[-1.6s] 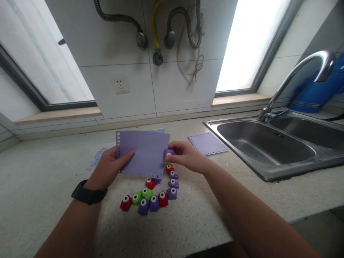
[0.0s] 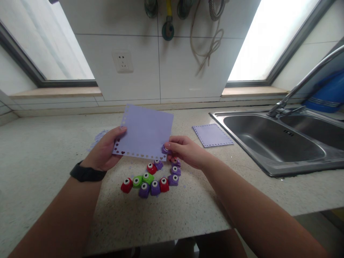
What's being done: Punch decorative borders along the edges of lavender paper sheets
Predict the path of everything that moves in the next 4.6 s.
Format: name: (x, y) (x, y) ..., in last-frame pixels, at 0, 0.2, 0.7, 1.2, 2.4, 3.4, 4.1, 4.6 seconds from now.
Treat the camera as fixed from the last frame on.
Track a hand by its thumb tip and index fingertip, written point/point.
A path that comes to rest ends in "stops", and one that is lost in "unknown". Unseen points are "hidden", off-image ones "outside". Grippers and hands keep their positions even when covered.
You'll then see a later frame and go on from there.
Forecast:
right hand: (164, 145)/(166, 150) (167, 138)/(167, 144) (163, 142)/(162, 147) (161, 144)/(161, 149) (160, 145)/(161, 151) stops

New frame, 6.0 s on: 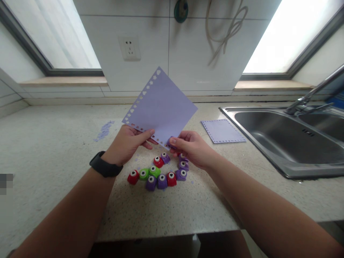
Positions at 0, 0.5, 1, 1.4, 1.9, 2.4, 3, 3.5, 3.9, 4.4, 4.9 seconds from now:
lavender paper sheet with punched edges: (161, 108) (161, 107) (160, 107) (157, 107) (159, 111) (163, 122) (164, 125) (163, 121) stops
purple craft punch: (171, 143) (172, 143) (170, 143) (180, 133) (181, 133) hidden hidden hidden hidden hidden hidden
left hand: (157, 131)/(157, 131) (158, 131)/(157, 132) (156, 130)/(155, 131) (153, 128)/(153, 128) (150, 127)/(150, 127) (148, 125)/(152, 128) (147, 124)/(152, 127) (146, 123)/(150, 127) (146, 123)/(150, 127) (145, 124)/(153, 129) (156, 136)/(153, 144)
right hand: (169, 140)/(170, 145) (169, 140)/(169, 144) (168, 139)/(169, 143) (179, 127)/(177, 136) (178, 129)/(175, 133) (178, 138)/(177, 139) (178, 143)/(174, 145) (181, 134)/(175, 133) (186, 123)/(184, 131) (185, 124)/(184, 128) (185, 123)/(185, 128)

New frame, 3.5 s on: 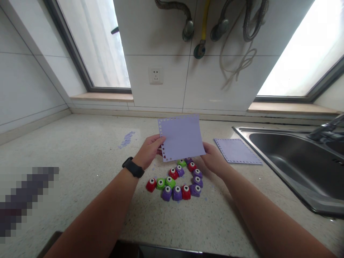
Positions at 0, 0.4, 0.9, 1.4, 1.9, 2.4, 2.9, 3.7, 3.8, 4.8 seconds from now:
lavender paper sheet with punched edges: (182, 138) (181, 138) (184, 136) (182, 138) (173, 128) (170, 124) (169, 124) (174, 135) (173, 140) (163, 166)
purple craft punch: (180, 171) (180, 171) (180, 171) (180, 171) (180, 171) (180, 171) (182, 167) (198, 147) (198, 148) (193, 152)
left hand: (168, 138)/(170, 141) (167, 138)/(169, 141) (167, 138)/(172, 143) (175, 150)/(171, 156) (171, 141)/(169, 148) (170, 139)/(167, 145) (174, 142)/(172, 150) (186, 156)/(183, 158) (186, 160)/(184, 164) (153, 161)/(156, 159)
right hand: (195, 150)/(190, 148) (201, 140)/(199, 148) (200, 141)/(199, 145) (201, 141)/(200, 145) (193, 149)/(191, 149) (181, 171)/(180, 166) (184, 168)/(182, 164) (201, 145)/(196, 143) (199, 146)/(194, 143) (190, 157)/(190, 147)

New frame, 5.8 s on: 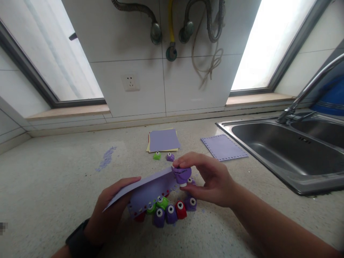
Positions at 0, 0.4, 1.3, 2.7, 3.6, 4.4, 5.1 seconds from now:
lavender paper sheet with punched edges: (147, 189) (148, 190) (146, 188) (138, 169) (138, 169) (135, 167) (135, 169)
purple craft punch: (183, 175) (181, 174) (172, 178) (163, 176) (161, 186) (157, 190) (158, 189)
left hand: (133, 189)/(138, 181) (134, 189)/(139, 181) (134, 182)/(135, 177) (142, 191)/(142, 182) (148, 193)/(150, 186) (150, 194)/(151, 183) (150, 192)/(152, 179)
right hand: (184, 189)/(181, 166) (183, 188)/(178, 165) (171, 180)/(169, 173) (163, 176)/(162, 170) (159, 186)/(160, 183) (156, 191)/(159, 193) (156, 188)/(159, 195)

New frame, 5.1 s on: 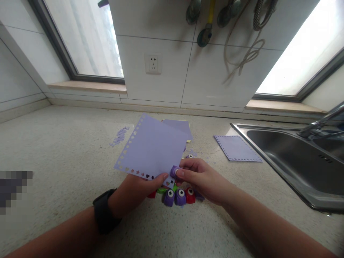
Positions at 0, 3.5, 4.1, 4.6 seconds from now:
lavender paper sheet with punched edges: (152, 150) (149, 143) (170, 143) (193, 136)
purple craft punch: (176, 172) (190, 153) (198, 158) (205, 164)
left hand: (166, 174)/(167, 163) (159, 166)/(158, 166) (163, 163)/(163, 156) (180, 142)/(182, 149)
right hand: (175, 170)/(175, 177) (189, 152)/(187, 150) (198, 156)/(201, 161) (212, 141)/(205, 142)

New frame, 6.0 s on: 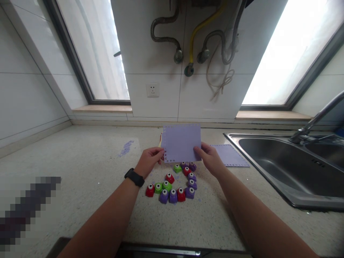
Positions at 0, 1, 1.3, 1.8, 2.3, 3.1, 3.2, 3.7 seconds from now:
lavender paper sheet with punched edges: (182, 143) (179, 154) (178, 154) (182, 144) (182, 146) (176, 150) (172, 145) (169, 143)
left hand: (166, 152)/(166, 152) (161, 148)/(161, 145) (162, 149)/(161, 146) (165, 151)/(165, 151) (166, 153)/(166, 154) (171, 157)/(171, 159) (168, 153)/(167, 158) (163, 149)/(164, 150)
right hand: (194, 147)/(191, 146) (194, 152)/(187, 148) (194, 153)/(187, 149) (196, 145)/(193, 148) (196, 143)/(192, 148) (193, 145)/(189, 153) (193, 146)/(192, 155) (187, 169)/(185, 167)

